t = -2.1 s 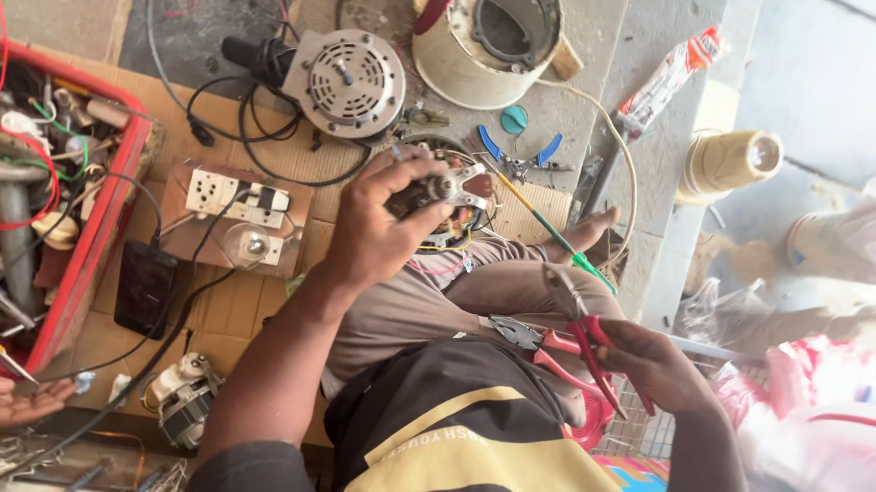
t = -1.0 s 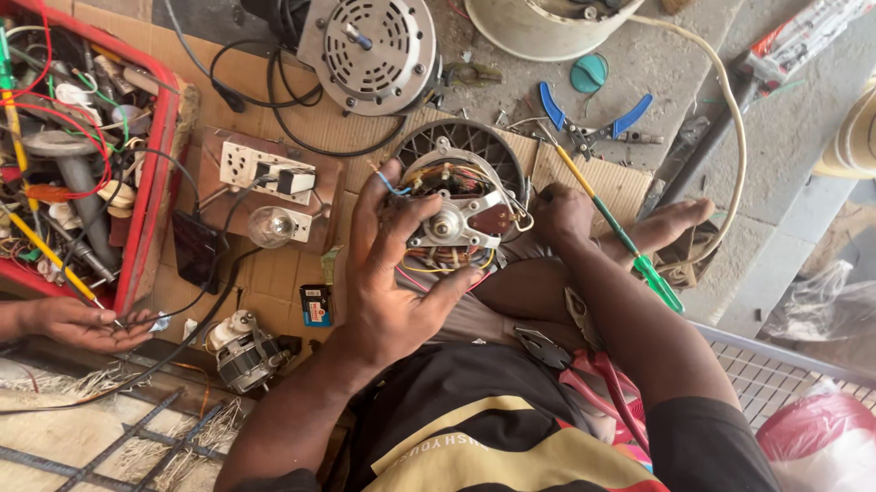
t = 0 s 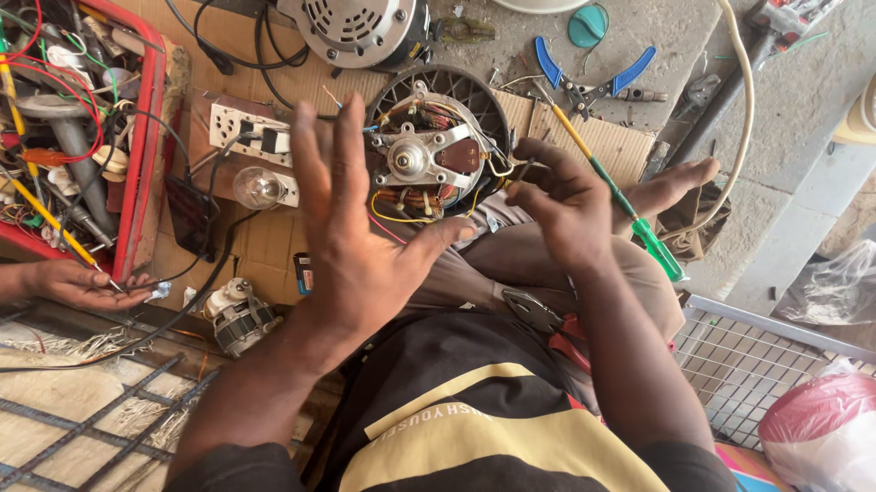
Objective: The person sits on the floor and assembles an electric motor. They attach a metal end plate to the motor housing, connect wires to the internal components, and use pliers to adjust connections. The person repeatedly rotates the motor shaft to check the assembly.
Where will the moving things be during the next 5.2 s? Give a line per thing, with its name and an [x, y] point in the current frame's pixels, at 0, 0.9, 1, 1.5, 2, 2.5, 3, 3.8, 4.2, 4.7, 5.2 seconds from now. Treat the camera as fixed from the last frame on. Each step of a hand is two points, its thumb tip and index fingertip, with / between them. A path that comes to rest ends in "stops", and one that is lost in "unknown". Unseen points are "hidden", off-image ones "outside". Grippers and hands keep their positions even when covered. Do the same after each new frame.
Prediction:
electric motor with coloured wires: [418, 161] [446, 118] [443, 98] [423, 70] [386, 101] [371, 99] [367, 100] [366, 102] [355, 109] stops
long metal bolt: [524, 172] [589, 166] [596, 165] [555, 154] [519, 160] [468, 167] [452, 166] [446, 156] [448, 139] [440, 139] [437, 141]
left hand: [470, 231]/[346, 115] [498, 144]/[379, 74] [499, 133]/[373, 54] [479, 105]/[354, 22] [447, 126]/[272, 43] [417, 130]/[253, 66] [404, 125]/[261, 63] [400, 132]/[272, 57] [378, 124]/[331, 77] [374, 128]/[322, 79] [372, 128]/[324, 79]
right hand: [517, 187]/[522, 145] [590, 144]/[599, 110] [608, 141]/[620, 107] [560, 168]/[557, 148] [509, 159]/[507, 140] [485, 152]/[486, 132] [471, 159]/[467, 147] [452, 142]/[452, 124] [460, 154]/[468, 118] [458, 148]/[464, 131] [453, 149]/[459, 121]

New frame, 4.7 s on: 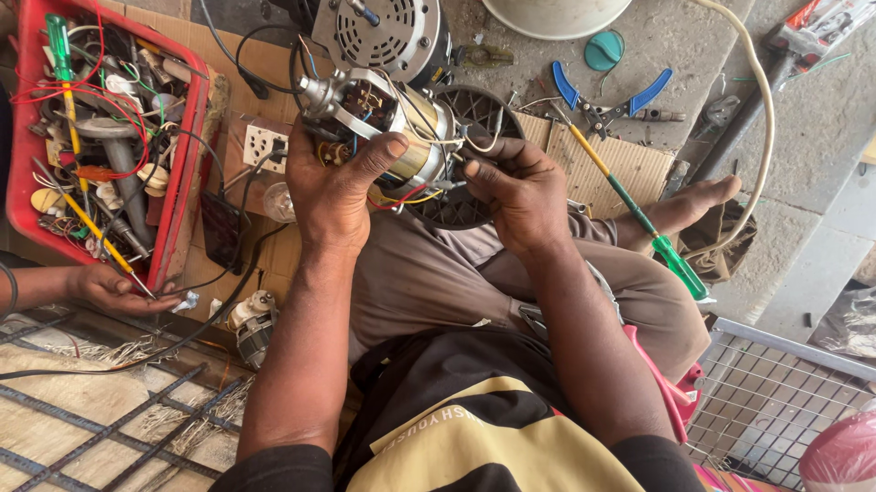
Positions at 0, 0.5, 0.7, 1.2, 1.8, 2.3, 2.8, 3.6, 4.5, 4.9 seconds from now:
electric motor with coloured wires: [381, 130] [380, 127] [383, 126] [378, 122] [361, 104] [362, 103] [364, 106] [367, 104] [371, 102] [373, 100]
long metal bolt: [460, 157] [457, 159] [458, 157] [453, 147] [428, 135] [417, 122] hidden hidden hidden hidden
left hand: [397, 145]/[350, 100] [395, 144]/[352, 100] [396, 143]/[353, 101] [390, 130]/[351, 96] [348, 106]/[338, 85] [338, 91]/[333, 77] [347, 91]/[340, 80] [359, 94]/[343, 79] [380, 90]/[361, 80] [380, 91]/[360, 82]
right hand: [476, 165]/[483, 149] [472, 166]/[478, 139] [469, 168]/[475, 143] [466, 155]/[462, 147] [435, 151]/[444, 150] [426, 137]/[431, 123] [400, 169]/[429, 131] [429, 151]/[440, 134] [457, 133]/[455, 122] [445, 144]/[461, 137]

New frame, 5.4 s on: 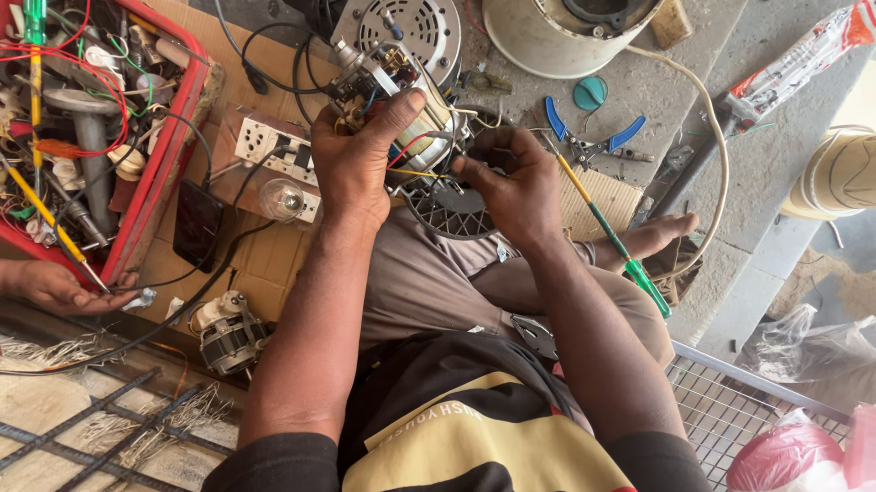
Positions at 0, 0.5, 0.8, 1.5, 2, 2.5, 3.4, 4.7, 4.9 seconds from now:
left hand: [410, 104]/[384, 98] [416, 103]/[394, 93] [417, 104]/[394, 90] [418, 106]/[394, 90] [419, 104]/[396, 92] [415, 105]/[394, 98] [389, 110]/[365, 91] stops
right hand: [459, 161]/[470, 152] [466, 156]/[472, 152] [464, 160]/[475, 156] [463, 163]/[477, 153] [472, 160]/[478, 153] [439, 217]/[453, 195] [467, 190]/[481, 132] [466, 193]/[472, 123] [471, 191]/[482, 118]

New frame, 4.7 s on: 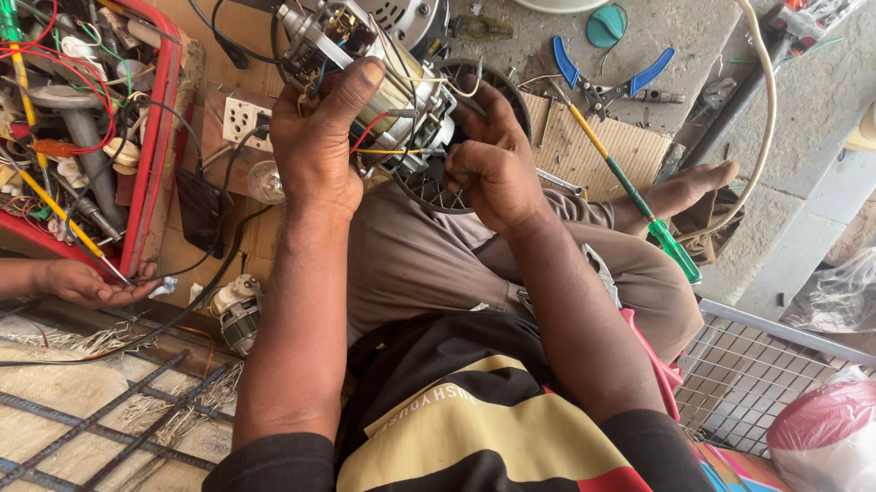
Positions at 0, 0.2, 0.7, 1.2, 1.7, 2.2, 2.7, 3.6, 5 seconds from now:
left hand: [367, 78]/[337, 57] [368, 76]/[337, 60] [370, 76]/[340, 60] [374, 76]/[351, 62] [378, 72]/[353, 64] [383, 71]/[356, 67] [375, 71]/[353, 61] [354, 49]/[341, 32] [387, 51]/[367, 42]
right hand: [460, 161]/[464, 79] [466, 159]/[476, 72] [452, 169]/[463, 83] [454, 121]/[454, 125] [468, 113]/[460, 112] [458, 130]/[463, 113] [455, 135]/[455, 110] [437, 99]/[440, 103] [451, 98]/[458, 105]

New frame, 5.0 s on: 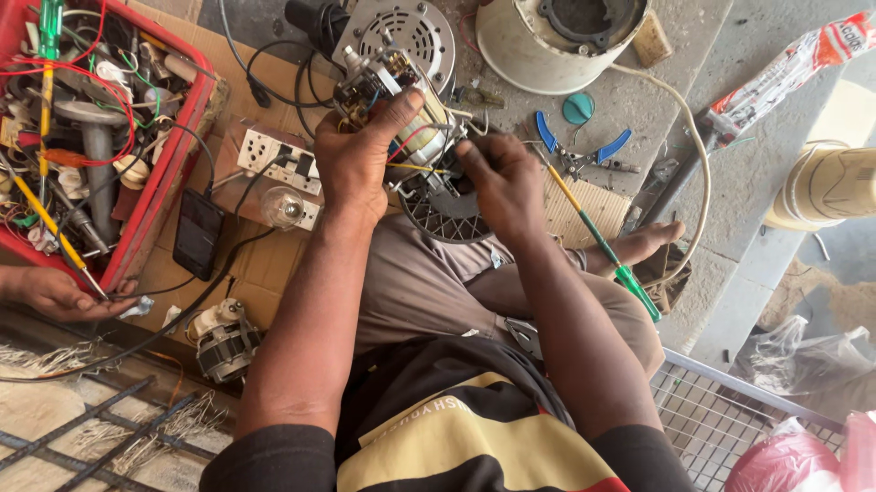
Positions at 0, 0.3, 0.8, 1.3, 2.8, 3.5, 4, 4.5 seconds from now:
electric motor with coloured wires: [400, 116] [398, 114] [402, 123] [373, 123] [396, 127] [403, 120] stops
left hand: [411, 102]/[392, 95] [408, 103]/[392, 97] [396, 108]/[381, 98] [373, 108]/[360, 88] [397, 114]/[382, 101] [411, 111]/[394, 96] stops
right hand: [456, 146]/[460, 154] [454, 162]/[456, 161] [448, 159]/[455, 162] [415, 165]/[425, 155] [437, 166]/[449, 155] [451, 164]/[460, 159] [454, 162]/[461, 164] [456, 159]/[461, 160]

